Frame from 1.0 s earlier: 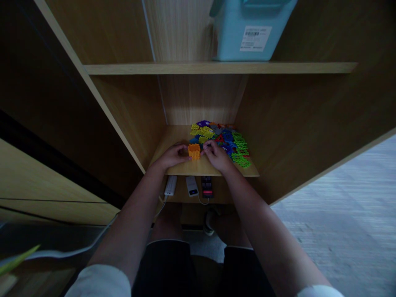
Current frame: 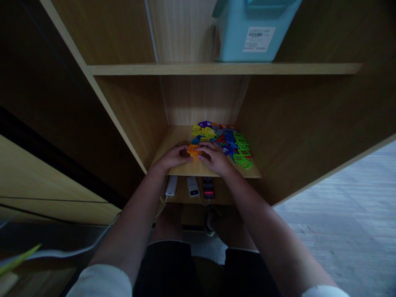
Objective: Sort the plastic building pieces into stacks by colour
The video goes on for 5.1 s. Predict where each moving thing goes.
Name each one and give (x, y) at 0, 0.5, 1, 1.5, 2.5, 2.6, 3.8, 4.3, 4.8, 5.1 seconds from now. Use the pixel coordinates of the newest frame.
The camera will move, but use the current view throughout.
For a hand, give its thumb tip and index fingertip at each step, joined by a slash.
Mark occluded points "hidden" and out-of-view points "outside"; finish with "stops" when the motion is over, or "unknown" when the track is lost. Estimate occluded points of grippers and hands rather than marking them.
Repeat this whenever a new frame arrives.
right hand: (198, 156)/(195, 151) (198, 156)/(196, 151) (199, 155)/(198, 147) (201, 155)/(199, 147) stops

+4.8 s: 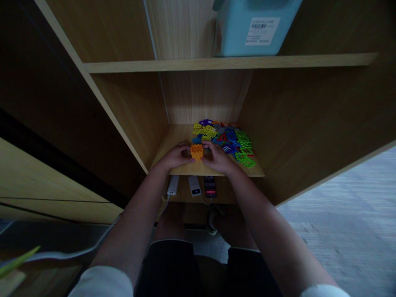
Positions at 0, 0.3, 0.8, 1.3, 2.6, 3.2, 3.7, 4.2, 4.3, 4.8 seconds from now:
left hand: (195, 161)/(192, 154) (195, 161)/(192, 154) (195, 162)/(193, 153) (194, 161)/(191, 154) (185, 142)/(182, 147) (188, 145)/(184, 150) (187, 145)/(184, 150) stops
right hand: (204, 158)/(202, 144) (203, 158)/(202, 143) (203, 160)/(201, 144) (203, 160)/(202, 144) (217, 142)/(217, 135) (207, 126)/(211, 127) unknown

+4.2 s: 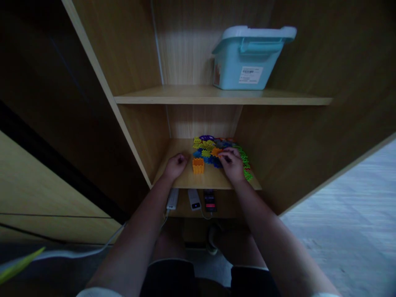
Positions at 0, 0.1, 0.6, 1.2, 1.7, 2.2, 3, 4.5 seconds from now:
plain orange building piece: (217, 153) (216, 152) (217, 151) (219, 152) (216, 154) (204, 156) (199, 160) (198, 161)
right hand: (221, 156)/(218, 155) (220, 156)/(218, 155) (220, 154)/(220, 155) (219, 155)/(220, 156) (214, 157)/(215, 159) (205, 160)/(209, 155) (199, 165)/(202, 159) (198, 166)/(201, 160)

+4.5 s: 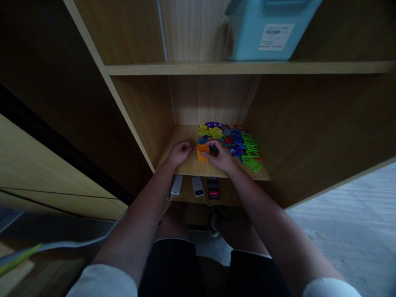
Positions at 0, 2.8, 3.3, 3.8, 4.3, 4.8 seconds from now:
orange piece with white window: hidden hidden (235, 116) (227, 135) (227, 143) (226, 146)

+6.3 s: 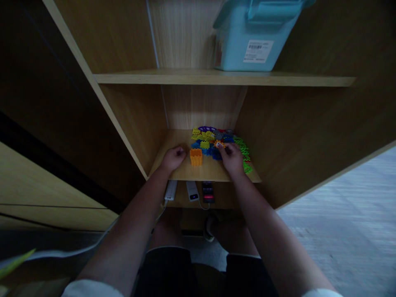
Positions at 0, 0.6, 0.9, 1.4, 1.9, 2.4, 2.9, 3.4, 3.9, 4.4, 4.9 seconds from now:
orange piece with white window: (219, 144) (216, 144) (219, 143) (216, 144) (213, 144) (199, 146) (196, 151) stops
right hand: (220, 145)/(220, 147) (217, 149)/(216, 143) (218, 148)/(222, 139) (216, 149)/(220, 141) (213, 150)/(218, 143) (200, 152)/(203, 145) (197, 155)/(199, 148) (198, 155)/(199, 149) (198, 156)/(199, 149) (199, 154)/(200, 148) (213, 149)/(211, 148)

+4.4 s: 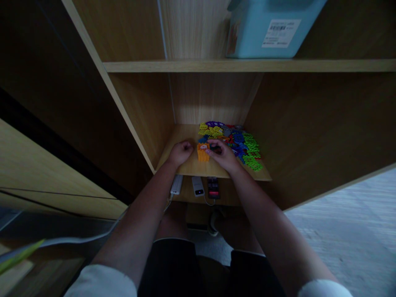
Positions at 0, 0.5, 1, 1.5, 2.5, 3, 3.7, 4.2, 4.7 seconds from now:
right hand: (207, 149)/(208, 143) (221, 144)/(219, 144) (227, 139)/(224, 136) (226, 139)/(227, 135) (224, 139)/(224, 140) (221, 141)/(223, 136) (221, 141)/(228, 134) (220, 141)/(228, 138) (226, 141)/(232, 134)

